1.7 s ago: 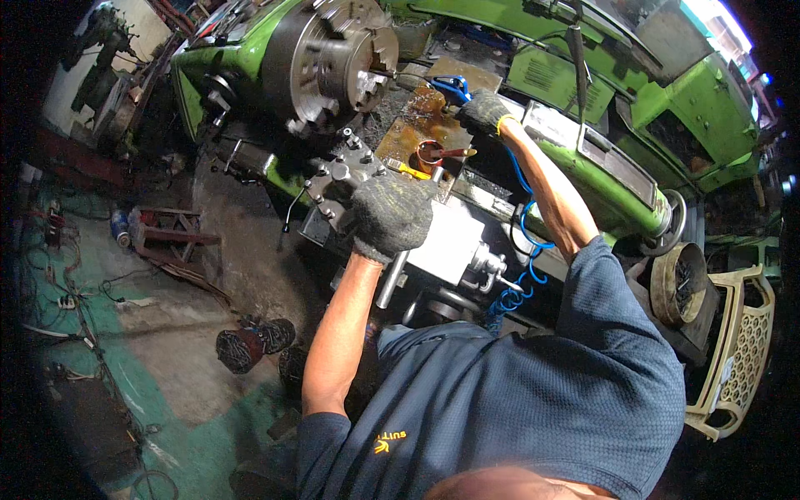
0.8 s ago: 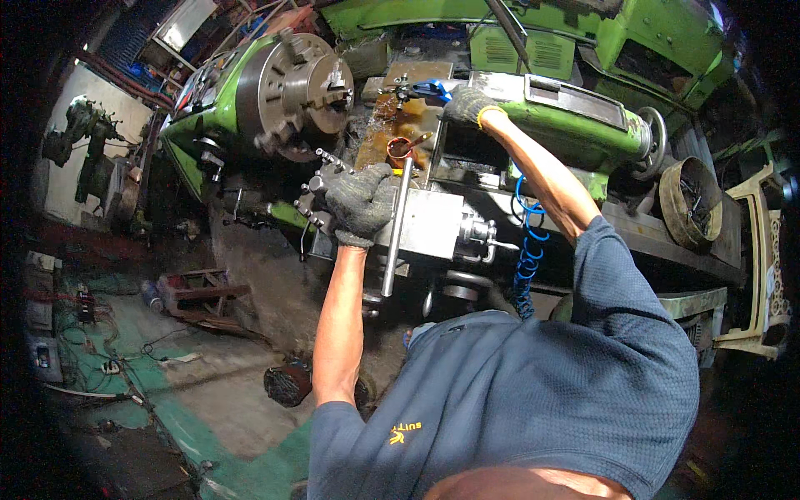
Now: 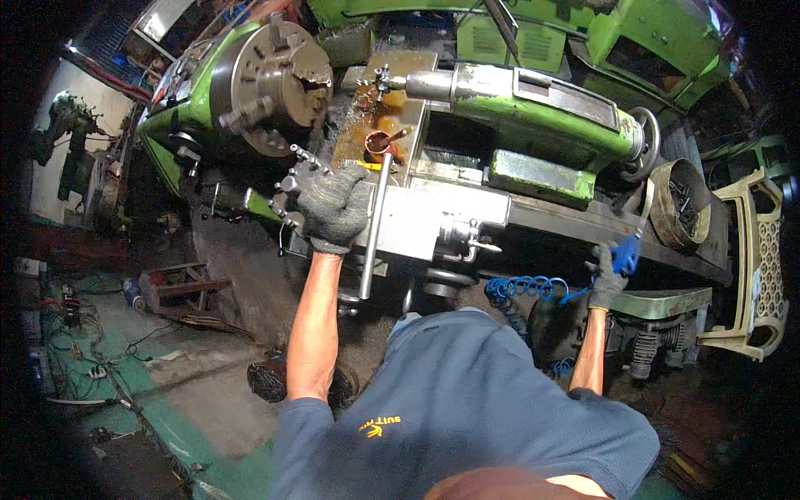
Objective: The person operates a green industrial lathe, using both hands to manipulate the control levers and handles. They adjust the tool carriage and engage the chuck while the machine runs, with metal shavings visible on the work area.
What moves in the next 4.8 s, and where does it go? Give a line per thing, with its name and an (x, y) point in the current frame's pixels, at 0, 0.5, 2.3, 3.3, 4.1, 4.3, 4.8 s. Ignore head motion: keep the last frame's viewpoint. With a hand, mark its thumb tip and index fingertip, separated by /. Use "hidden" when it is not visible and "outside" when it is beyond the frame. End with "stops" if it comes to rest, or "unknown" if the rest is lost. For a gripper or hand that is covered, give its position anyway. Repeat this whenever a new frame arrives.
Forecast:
blue air blow gun: (626, 254) (623, 184) (587, 184) stops
T-handle chuck key: (215, 200) (215, 200) (215, 200) (215, 200) (236, 193) (229, 189) (179, 118)
large round lathe chuck: (272, 90) (272, 90) (272, 90) (260, 100) (267, 96) (267, 97) (259, 85)
left hand: (358, 190)/(355, 178) (349, 189)/(352, 179) (289, 265)/(288, 260) (170, 112)/(173, 106) (231, 194)/(228, 182) (230, 190)/(227, 183) (169, 126)/(171, 122)
right hand: (599, 240)/(605, 235) (623, 189)/(626, 192) (415, 373)/(424, 368) (218, 131)/(225, 108) (247, 156)/(242, 141) (252, 171)/(254, 160) (240, 125)/(247, 126)

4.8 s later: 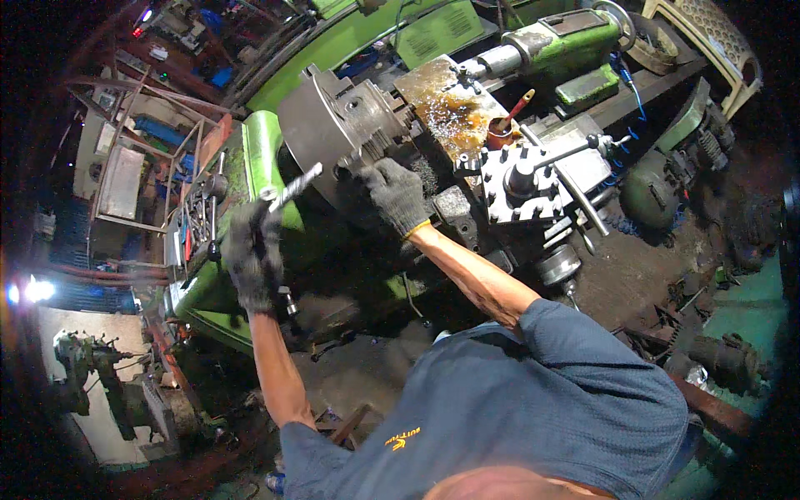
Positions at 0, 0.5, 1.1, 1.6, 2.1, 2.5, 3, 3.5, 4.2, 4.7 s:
T-handle chuck key: (275, 204) (332, 135) (325, 136) (336, 107) (355, 67) (342, 68) (346, 65) (341, 59) (323, 70) (320, 77)
steel extension pipe: (566, 181) (566, 181) (557, 163) (553, 171) (611, 203) (470, 161) (459, 109) (473, 77) (472, 43) (445, 19)
large round lathe chuck: (344, 135) (345, 148) (362, 142) (356, 150) (347, 145) stops
left hand: (268, 221)/(265, 215) (331, 137)/(350, 127) (307, 136)/(339, 123) (344, 107)/(346, 88) (359, 74)/(358, 67) (357, 71)/(357, 63) (357, 68)/(361, 62) (358, 63)/(358, 58) (349, 71)/(337, 69) (349, 71)/(330, 67)
right hand: (365, 175)/(370, 176) (379, 212)/(383, 205) (592, 226)/(594, 217) (570, 214)/(578, 212) (616, 256)/(616, 253) (526, 221)/(537, 227) (531, 162)/(552, 163) (554, 99)/(557, 96) (542, 49)/(541, 43) (492, 10)/(485, 3)

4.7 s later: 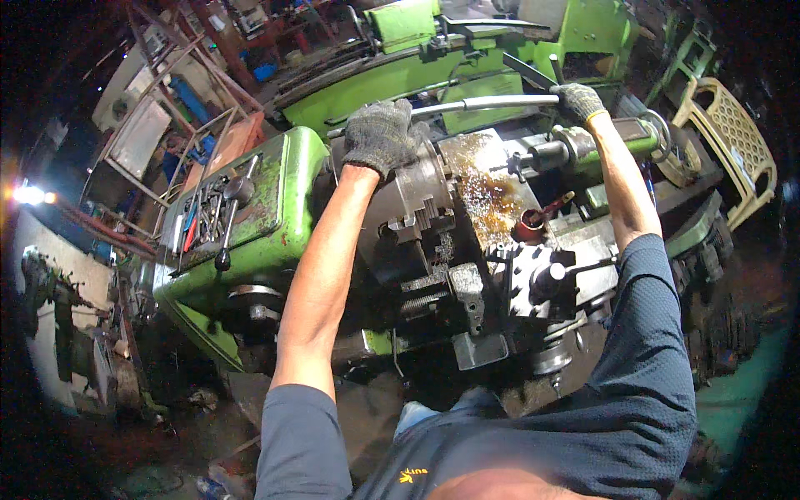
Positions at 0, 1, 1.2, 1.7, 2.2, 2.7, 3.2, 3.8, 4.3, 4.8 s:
T-handle chuck key: (390, 120) (399, 107) (408, 101) (372, 130) (368, 136) (390, 111) (383, 118) (387, 101) (367, 108) (352, 109)
steel extension pipe: (515, 100) (584, 280) (577, 278) (579, 286) stops
small metal sleeve workpiece: hidden hidden hidden hidden (449, 168) (468, 166) (479, 174) (652, 220) (588, 390) hidden
left hand: (420, 125)/(401, 113) (421, 96)/(418, 96) (426, 105)/(421, 101) (396, 116)/(385, 104) (398, 114)/(388, 108) (396, 119)/(389, 112) (395, 118)/(389, 113) (392, 114)/(387, 110) (364, 115)/(366, 107) (351, 116)/(346, 100)
right hand: (558, 104)/(553, 94) (586, 305)/(593, 310) (583, 300)/(587, 303) (641, 224)/(646, 213) (459, 176)/(445, 147) (474, 174)/(459, 150) (482, 181)/(477, 168) (655, 235)/(665, 221) (585, 393)/(583, 394) (705, 190)/(698, 193)

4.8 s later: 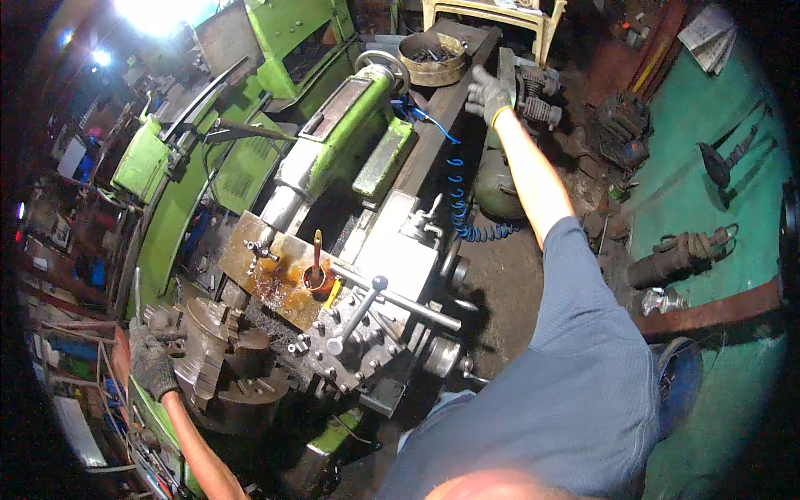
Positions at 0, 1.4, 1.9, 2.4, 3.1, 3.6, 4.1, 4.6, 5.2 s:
T-handle chuck key: (139, 322) (144, 317) (145, 308) (145, 293) (146, 305) (149, 317) (155, 330) (153, 339) (150, 319)
small hollow metal workpiece: hidden (296, 136) (336, 213) (373, 404) (266, 420) (229, 301) hidden hidden (232, 297)
left hand: (142, 330)/(131, 318) (147, 326)/(139, 320) (149, 317)/(144, 309) (149, 298)/(147, 297) (152, 310)/(147, 306) (157, 327)/(146, 319) (170, 337)/(163, 335) (162, 327)/(155, 321) (158, 330)/(149, 324)
right hand: (475, 73)/(472, 81) (314, 131)/(313, 120) (362, 192)/(356, 174) (401, 361)/(384, 369) (296, 390)/(292, 350) (245, 282)/(240, 284) (244, 286)/(243, 282) (243, 295)/(231, 289) (251, 293)/(245, 288)

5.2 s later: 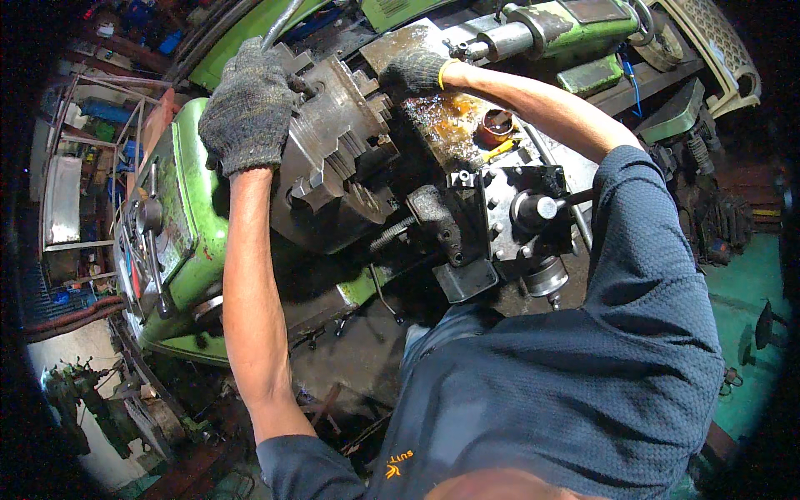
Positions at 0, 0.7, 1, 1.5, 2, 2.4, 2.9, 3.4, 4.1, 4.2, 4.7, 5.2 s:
T-handle chuck key: (265, 50) (260, 49) (259, 50) (262, 47) (255, 66) (281, 28) (263, 40) (265, 60) (258, 71) (267, 56) (246, 78) (265, 61)
left hand: (269, 69)/(257, 57) (265, 59)/(250, 52) (269, 57)/(251, 49) (275, 71)/(260, 56) (273, 114)/(273, 112) (282, 20)/(269, 7) (279, 8)/(274, 10) (269, 13)/(257, 16) (256, 39)/(248, 37) (280, 9)/(277, 3) outside outside/(324, 1)
right hand: (394, 95)/(386, 87) (404, 101)/(389, 87) (394, 99)/(386, 90) (394, 98)/(386, 91) (394, 99)/(389, 89) (419, 75)/(403, 59) (500, 85)/(498, 70) (388, 99)/(382, 89) (384, 99)/(383, 87) (382, 98)/(379, 88) stops

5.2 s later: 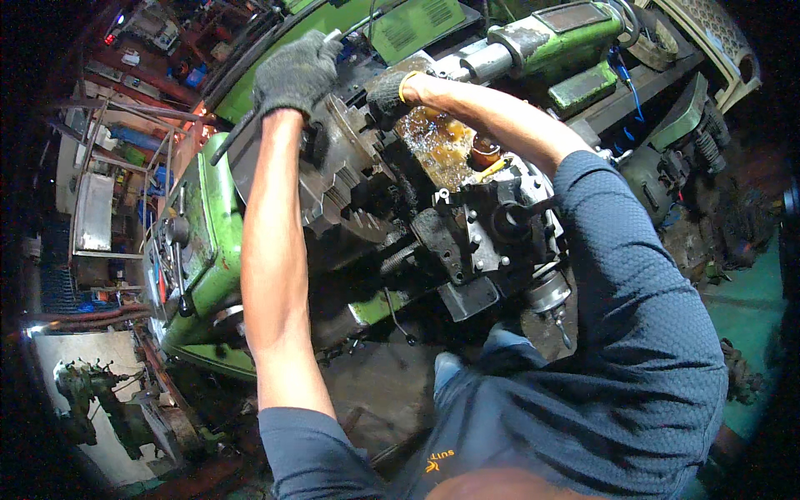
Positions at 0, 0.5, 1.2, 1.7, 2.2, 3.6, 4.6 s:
T-handle chuck key: (270, 104) (278, 82) (293, 121) (288, 123) (279, 113) (306, 66) (357, 81)
steel extension pipe: (559, 211) (559, 211) (570, 142) (474, 74) (433, 26) (483, 99) (456, 148)
large round lathe chuck: (335, 172) (334, 172) (330, 192) (325, 183) stops
left hand: (330, 44)/(314, 49) (335, 47)/(324, 44) (312, 122)/(292, 122) (309, 122)/(288, 123) (299, 114)/(283, 114) (314, 86)/(310, 74) (506, 198)/(520, 212)
right hand: (382, 124)/(379, 118) (580, 139)/(586, 136) (615, 178)/(626, 188) (538, 91)/(556, 98) (492, 21)/(498, 2) (531, 150)/(576, 157) (535, 228)/(540, 204)

